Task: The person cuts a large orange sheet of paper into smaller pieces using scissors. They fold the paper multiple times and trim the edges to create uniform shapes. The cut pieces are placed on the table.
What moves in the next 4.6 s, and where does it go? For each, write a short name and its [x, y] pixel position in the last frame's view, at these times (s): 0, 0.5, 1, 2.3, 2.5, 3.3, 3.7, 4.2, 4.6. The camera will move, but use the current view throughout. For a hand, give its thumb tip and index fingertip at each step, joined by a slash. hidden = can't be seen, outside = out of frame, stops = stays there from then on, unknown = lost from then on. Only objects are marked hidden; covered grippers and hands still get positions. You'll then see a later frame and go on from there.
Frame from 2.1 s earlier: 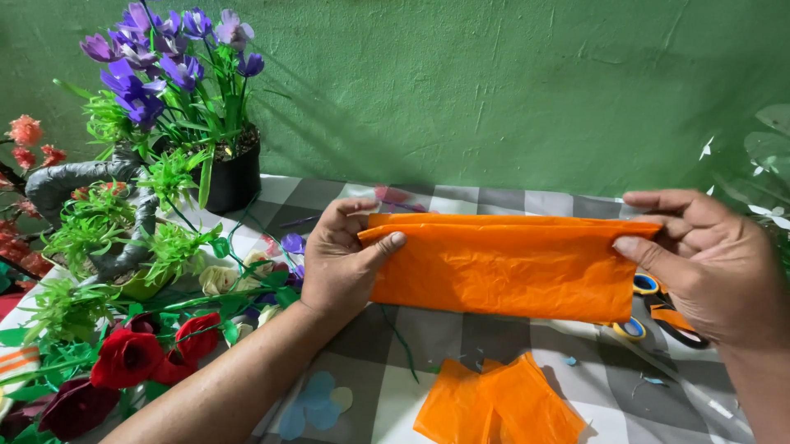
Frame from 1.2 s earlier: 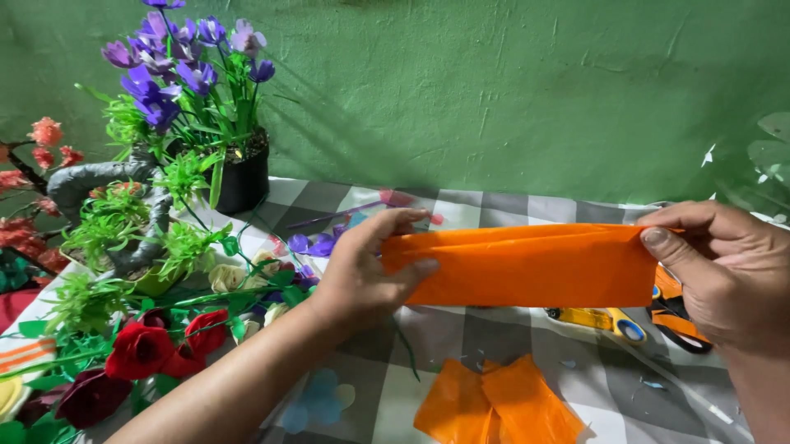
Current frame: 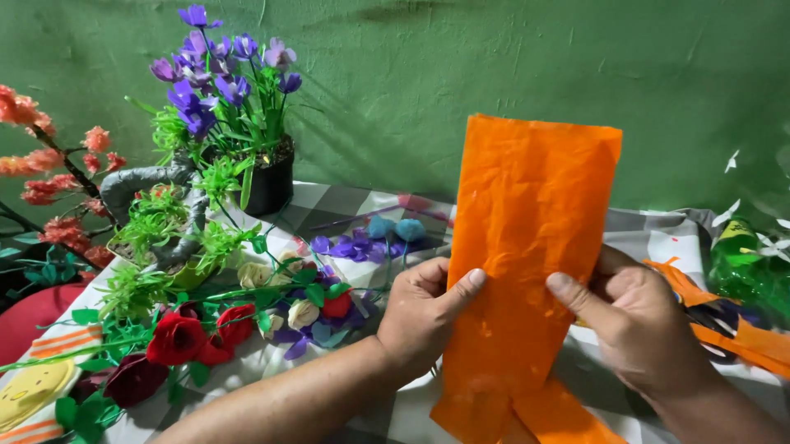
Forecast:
folded orange sheet: [525, 253] [552, 233] [542, 244] [531, 328] [516, 318] [535, 237] [517, 268] [518, 287] [516, 297]
left hand: [481, 275]/[480, 283] [497, 303]/[493, 289] [490, 278]/[477, 285] [453, 270]/[470, 270] [440, 264]/[457, 268] [491, 314]/[485, 263] [465, 292]/[469, 292] [472, 305]/[466, 305] [471, 302]/[463, 246]
right hand: [553, 282]/[538, 256] [583, 263]/[566, 248] [585, 257]/[570, 249] [593, 290]/[575, 275] [593, 258]/[553, 244] [547, 286]/[540, 261] [533, 307]/[541, 275] [537, 318]/[553, 260] [548, 314]/[554, 281]

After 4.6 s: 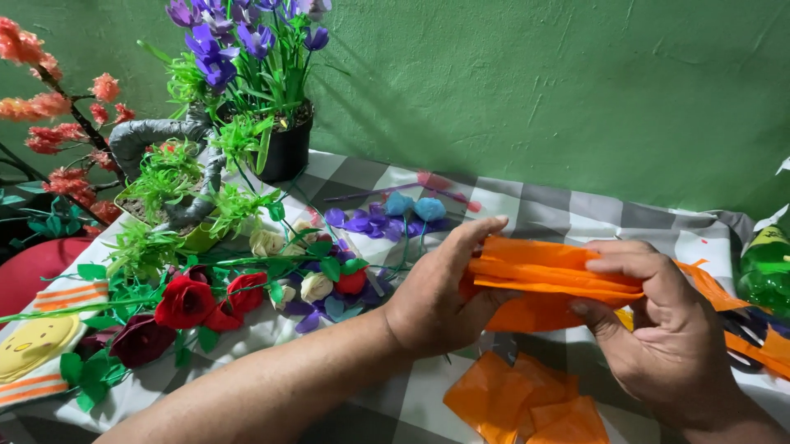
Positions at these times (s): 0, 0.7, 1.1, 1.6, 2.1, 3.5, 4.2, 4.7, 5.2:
folded orange sheet: [552, 284] [557, 285] [547, 285] [537, 285] [534, 297] [530, 299] [524, 288] [535, 297] [517, 266]
left hand: [502, 285]/[501, 225] [487, 275]/[507, 277] [485, 272]/[502, 277] [481, 271]/[500, 281] [516, 316]/[530, 297] [498, 293]/[503, 286] [499, 270]/[477, 238] [504, 278]/[497, 249] [483, 260]/[493, 257]
right hand: [582, 304]/[593, 270] [593, 317]/[638, 282] [593, 319]/[605, 300] [578, 315]/[585, 306] [589, 300]/[587, 302] [600, 315]/[594, 303] [605, 300]/[605, 287] [580, 283]/[567, 274] [548, 320]/[533, 303]

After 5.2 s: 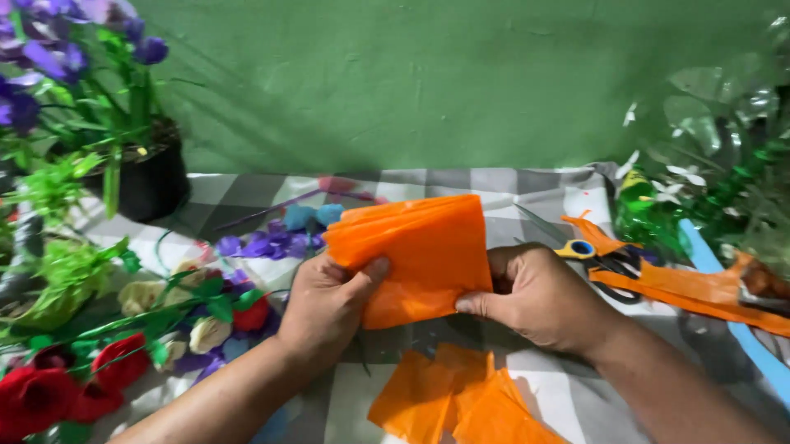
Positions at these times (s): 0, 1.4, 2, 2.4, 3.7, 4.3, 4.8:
folded orange sheet: [417, 259] [377, 230] [359, 210] [355, 208] [385, 227] [396, 238] [395, 237]
yellow-handled scissors: [570, 252] [549, 268] [553, 272] [540, 236] [467, 316] stops
left hand: [382, 260]/[393, 254] [347, 238]/[352, 242] [329, 223]/[344, 221] [327, 222]/[339, 226] [352, 238]/[364, 234] [361, 246]/[372, 234] [362, 248]/[371, 233]
right hand: [454, 305]/[440, 290] [576, 291]/[546, 259] [583, 279]/[558, 283] [557, 261]/[529, 231] [500, 353]/[452, 324] [502, 349]/[448, 324] [494, 344]/[446, 322]

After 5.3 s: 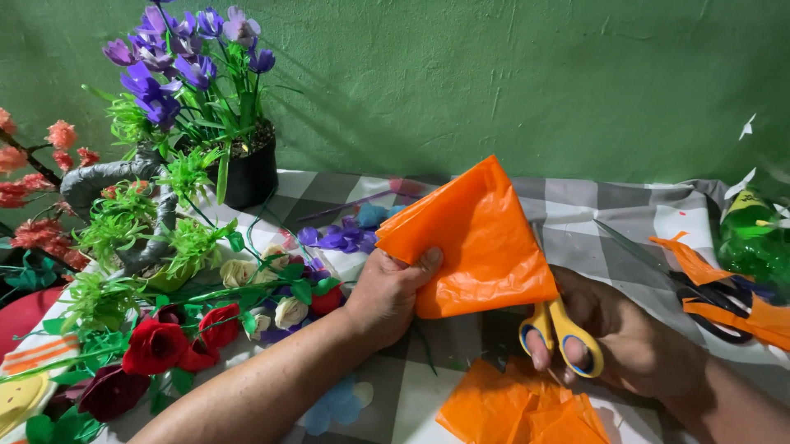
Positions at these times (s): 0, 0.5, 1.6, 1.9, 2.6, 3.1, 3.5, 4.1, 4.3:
folded orange sheet: [473, 243] [486, 251] [475, 245] [476, 245] [484, 269] [493, 274] stops
yellow-handled scissors: [555, 323] [575, 318] [578, 297] [581, 304] [600, 323] [601, 307] [605, 303] stops
left hand: [437, 250]/[448, 233] [449, 259]/[459, 240] [440, 252]/[450, 236] [439, 252]/[449, 235] [448, 263]/[458, 250] [461, 275]/[468, 258] [464, 277]/[470, 263] [469, 278]/[470, 267] [470, 280]/[466, 274]
right hand: [573, 350]/[510, 303] [585, 337]/[564, 335] [602, 332]/[564, 287] [613, 337]/[560, 293] [633, 359]/[559, 333] [620, 329]/[626, 335] [616, 327]/[608, 348] [621, 324]/[537, 296] [616, 323]/[540, 298]

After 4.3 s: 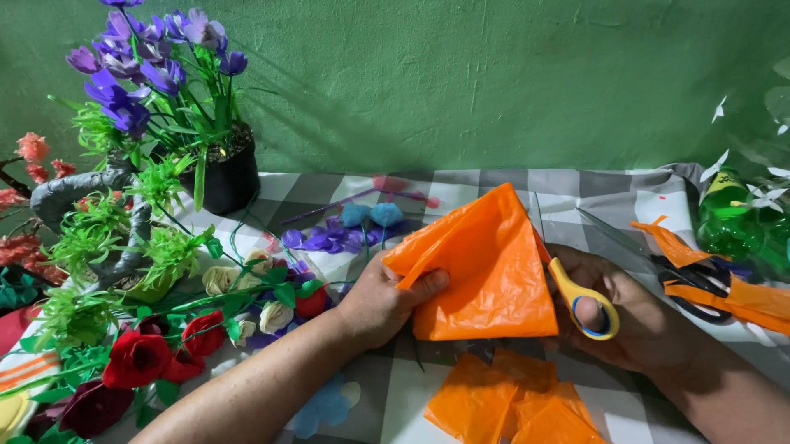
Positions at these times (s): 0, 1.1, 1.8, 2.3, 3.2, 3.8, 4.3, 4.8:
folded orange sheet: [478, 266] [489, 290] [434, 219] [382, 178] [379, 166] [449, 235] [521, 248] [516, 234]
yellow-handled scissors: [569, 287] [578, 271] [602, 291] [574, 302] stops
pile of small orange cut pieces: [510, 398] [510, 398] [510, 398] [508, 410] [429, 405] [365, 386] stops
left hand: [449, 276]/[446, 269] [456, 287]/[461, 277] [402, 232]/[409, 223] [353, 201]/[362, 188] [344, 192]/[355, 175] [412, 241]/[421, 235] [498, 242]/[496, 237] [481, 241]/[484, 239]
right hand: [585, 311]/[516, 289] [585, 299]/[550, 286] [638, 296]/[624, 288] outside/[589, 405] [452, 388]/[426, 378] [556, 264]/[553, 245] [548, 253]/[538, 240] [546, 257]/[540, 237]

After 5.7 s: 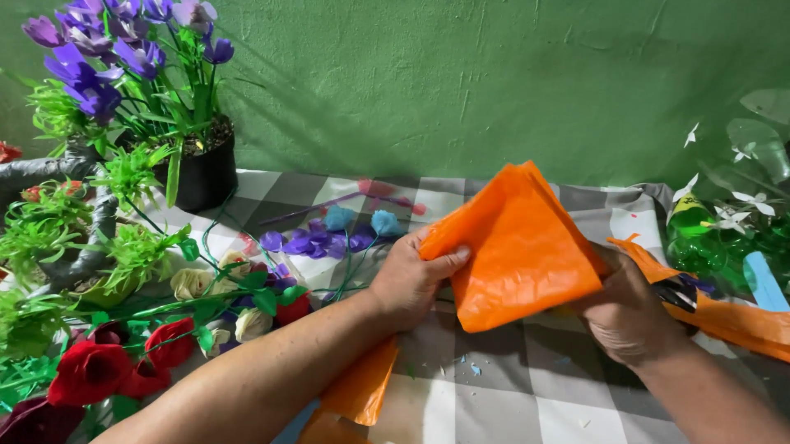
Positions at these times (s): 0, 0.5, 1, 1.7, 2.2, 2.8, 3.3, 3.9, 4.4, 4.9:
folded orange sheet: [518, 249] [516, 266] [505, 257] [527, 266] [525, 248] [534, 292] [501, 280] [503, 294] [505, 318] [516, 324]
square orange cut piece: hidden [618, 224] [595, 224] [619, 253] stops
left hand: [467, 251]/[463, 241] [467, 248]/[451, 248] [460, 243]/[442, 233] [474, 260]/[466, 228] [480, 260]/[467, 258] [474, 260]/[469, 233] [475, 262]/[459, 263] [494, 292]/[503, 272] [507, 293]/[505, 304] [505, 308]/[514, 320]
right hand: [550, 299]/[545, 276] [625, 220]/[628, 207] [602, 232]/[653, 193] [567, 276]/[560, 251] [553, 273]/[547, 242] [556, 291]/[566, 282] [579, 287]/[555, 283] [520, 277]/[522, 258] [515, 284]/[516, 280] [527, 304]/[526, 305]

